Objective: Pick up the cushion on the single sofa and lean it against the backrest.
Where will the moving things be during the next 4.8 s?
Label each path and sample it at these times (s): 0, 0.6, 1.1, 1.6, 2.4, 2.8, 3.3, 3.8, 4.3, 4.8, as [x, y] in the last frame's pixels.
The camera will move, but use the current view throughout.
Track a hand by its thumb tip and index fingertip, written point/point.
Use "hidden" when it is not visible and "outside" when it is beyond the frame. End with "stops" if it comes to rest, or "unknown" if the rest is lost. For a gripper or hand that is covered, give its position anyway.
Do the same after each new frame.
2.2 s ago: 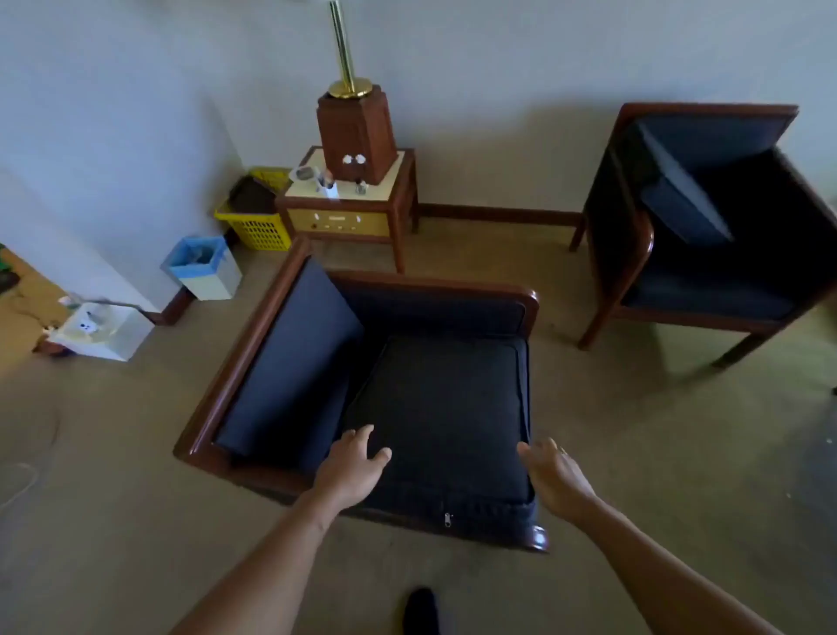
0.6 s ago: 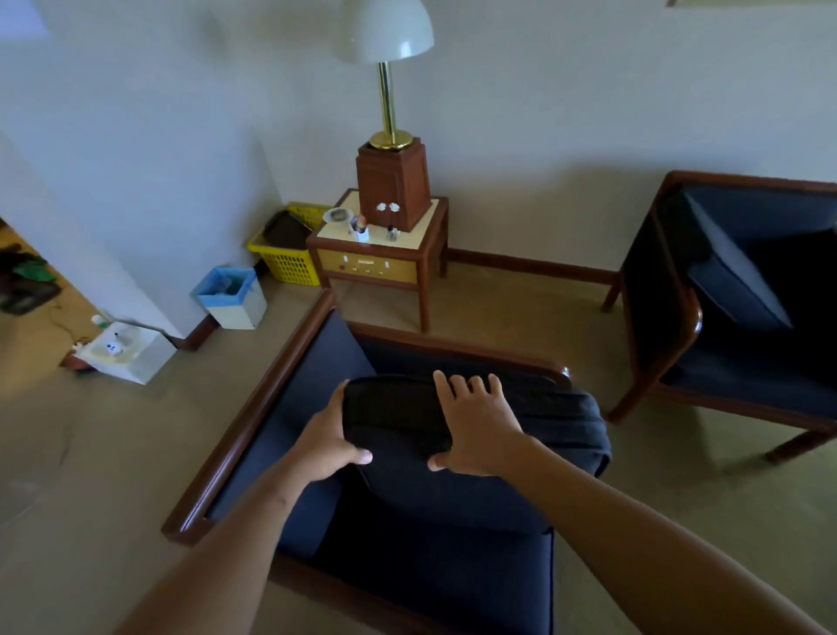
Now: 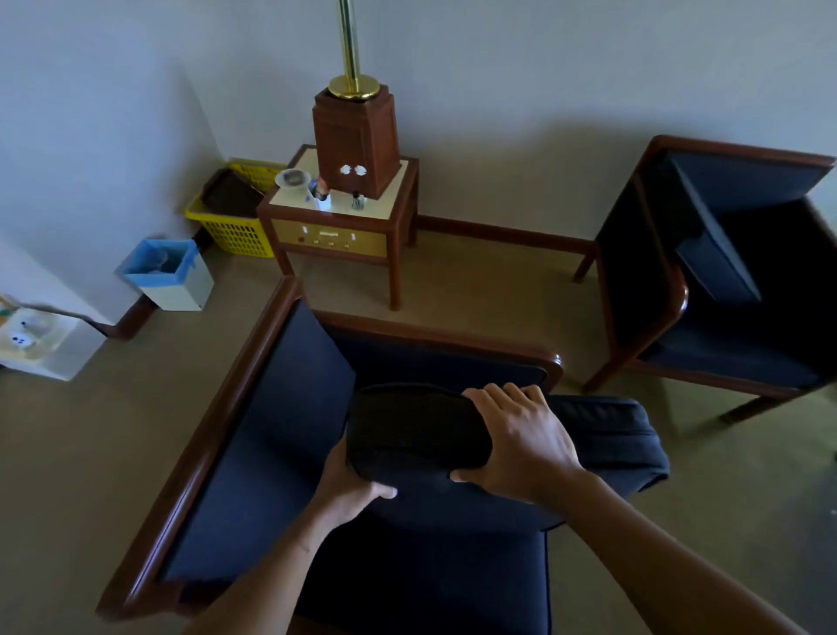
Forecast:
dark armchair cushion: [490, 458] [424, 447] [416, 468] [423, 461] [436, 463] [393, 455] [309, 429] [293, 433] [310, 443] [294, 420]
left hand: [394, 500]/[380, 462] [483, 433]/[492, 390] [424, 450]/[408, 416] [300, 423]/[276, 420] [301, 515]/[282, 510] [251, 627]/[238, 618] [205, 610]/[195, 612] [156, 542]/[146, 555] [172, 556]/[178, 581] [352, 393]/[313, 386]
right hand: [451, 480]/[465, 397] [570, 470]/[590, 389] [555, 444]/[571, 441] [553, 432]/[569, 431] [570, 365]/[573, 358] [496, 310]/[496, 301] [342, 267]/[348, 259] [296, 288]/[304, 287] [307, 306]/[314, 297] [407, 313]/[395, 289]

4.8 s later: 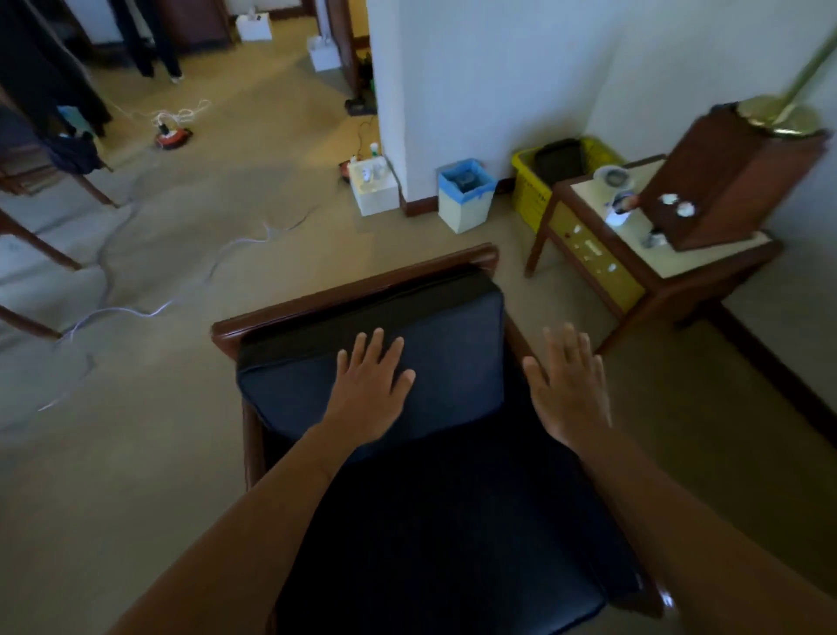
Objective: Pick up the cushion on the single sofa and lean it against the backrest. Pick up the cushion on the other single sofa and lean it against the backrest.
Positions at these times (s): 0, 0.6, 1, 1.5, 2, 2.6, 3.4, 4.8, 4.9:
left hand: [409, 365]/[398, 333] outside outside outside outside outside outside outside outside
right hand: [530, 359]/[549, 330] outside outside outside outside unknown

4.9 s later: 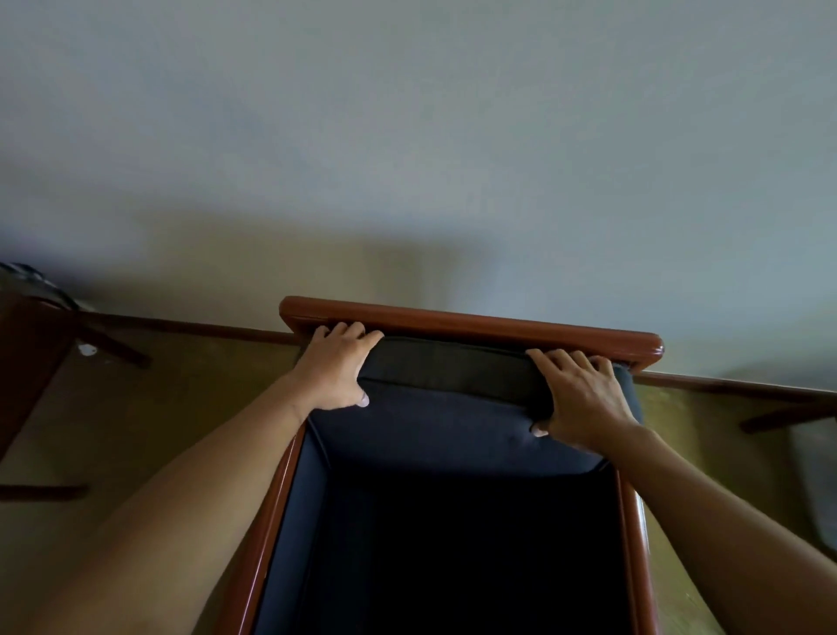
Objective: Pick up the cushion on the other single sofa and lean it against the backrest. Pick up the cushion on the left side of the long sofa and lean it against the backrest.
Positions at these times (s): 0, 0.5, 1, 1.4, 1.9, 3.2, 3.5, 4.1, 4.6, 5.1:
dark armchair cushion: [464, 403] [460, 405] [446, 411] [446, 411] hidden hidden hidden hidden hidden hidden
left hand: [370, 402]/[378, 328] [373, 411]/[371, 341] [534, 567]/[541, 479] outside unknown
right hand: [529, 433]/[532, 349] [530, 438]/[546, 370] outside/[766, 615] unknown

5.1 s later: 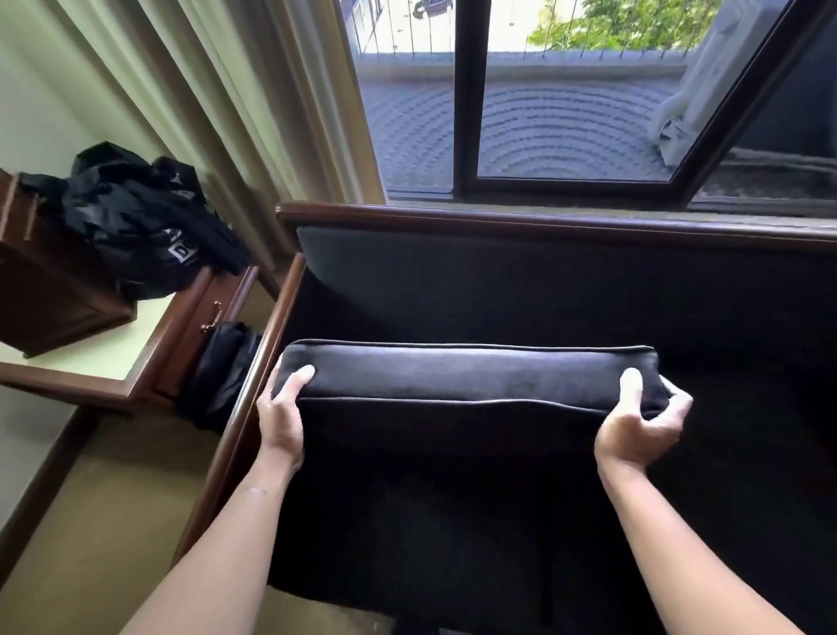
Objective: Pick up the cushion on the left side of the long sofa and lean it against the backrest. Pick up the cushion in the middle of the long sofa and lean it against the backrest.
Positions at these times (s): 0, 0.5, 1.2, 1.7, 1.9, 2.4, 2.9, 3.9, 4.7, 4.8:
dark gray sofa cushion: [464, 399] [429, 315] [424, 295] [424, 295] [409, 295] stops
dark gray sofa cushion: [758, 484] [758, 484] [758, 484] [758, 484] [758, 484] [758, 484] [739, 527] [759, 482] [764, 493] [767, 494]
left hand: [311, 372]/[310, 361] [288, 262]/[293, 253] [323, 225]/[301, 225] [379, 247]/[369, 238] [479, 296]/[465, 277] [693, 455]/[649, 430] [683, 473]/[621, 485] outside/[767, 432] [714, 468]/[656, 431] [664, 477]/[604, 450]
right hand: [636, 373]/[648, 381] [586, 271]/[602, 282] [541, 237]/[559, 253] [555, 247]/[580, 252] [605, 303]/[624, 297] [833, 488]/outside outside outside outside outside

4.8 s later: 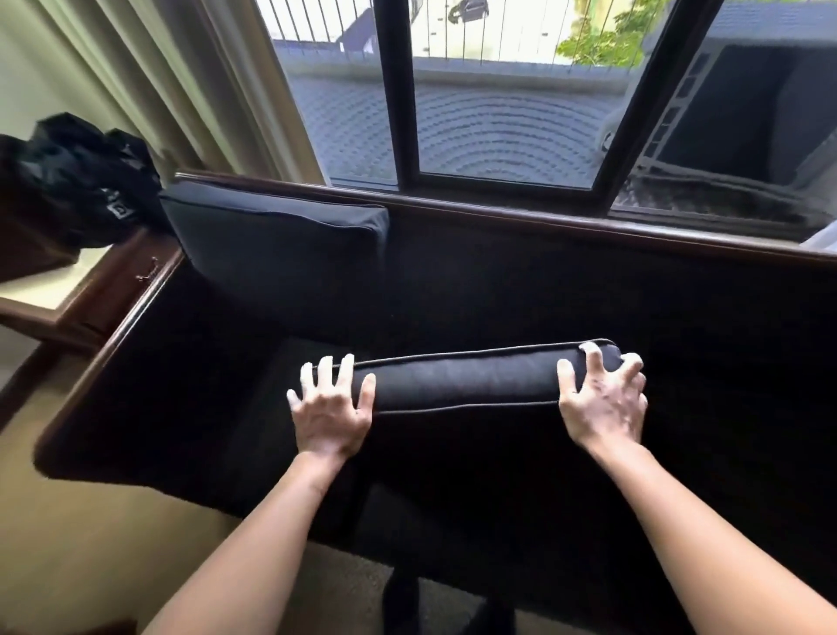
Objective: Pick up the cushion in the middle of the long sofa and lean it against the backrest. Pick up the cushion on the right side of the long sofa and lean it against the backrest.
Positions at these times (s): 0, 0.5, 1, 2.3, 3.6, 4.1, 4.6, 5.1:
dark gray sofa cushion: [471, 412] [465, 389] [493, 352] [500, 306] [468, 299] stops
dark gray sofa cushion: [760, 510] [760, 510] [760, 510] [760, 510] [760, 510] [782, 539] [805, 543] [790, 432]
left hand: [370, 382]/[348, 366] [347, 354]/[333, 349] [372, 281]/[362, 276] [451, 245]/[431, 238] [692, 473]/[655, 474] [675, 464]/[657, 480] [819, 510]/[763, 479] outside/[742, 440]
right hand: [568, 366]/[589, 355] [589, 343]/[609, 329] [627, 323]/[650, 323] [605, 265]/[635, 266] outside outside outside outside/[829, 455]

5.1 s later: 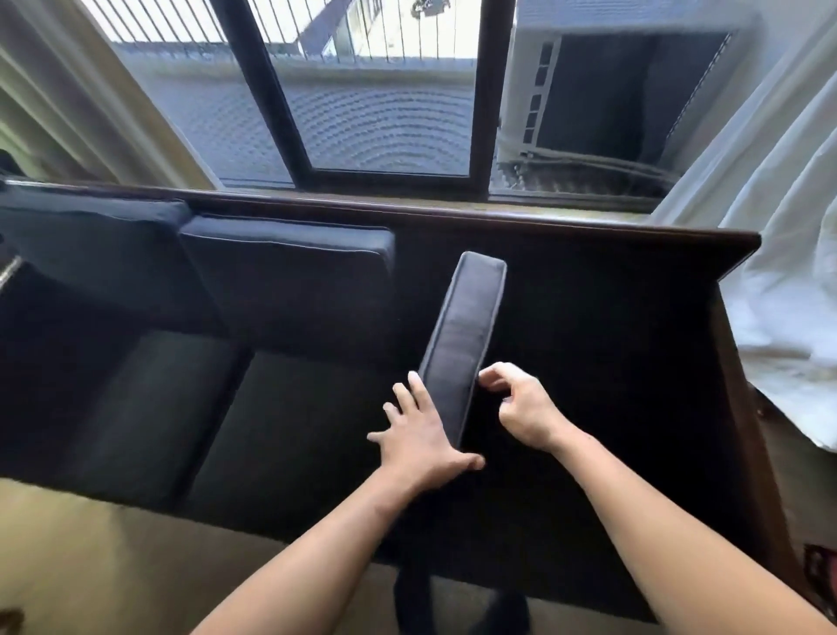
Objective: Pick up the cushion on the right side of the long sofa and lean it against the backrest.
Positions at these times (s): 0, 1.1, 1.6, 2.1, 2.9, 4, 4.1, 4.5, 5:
dark gray sofa cushion: [458, 367] [483, 433] [495, 437] [493, 417] [563, 321] [603, 328] stops
left hand: [484, 457]/[409, 375] [389, 423]/[429, 375] [387, 355]/[377, 336] [369, 327]/[367, 323] [480, 226]/[465, 236] [418, 254]/[416, 246] [368, 252]/[369, 247] [245, 240]/[212, 243] [220, 231]/[181, 246]
right hand: [515, 411]/[479, 382] [475, 454]/[495, 406] [627, 441]/[637, 421] [664, 412]/[666, 417] [756, 259]/[751, 274] [527, 276]/[535, 260] [482, 274]/[488, 257] [379, 277]/[393, 266] [390, 277]/[392, 276]

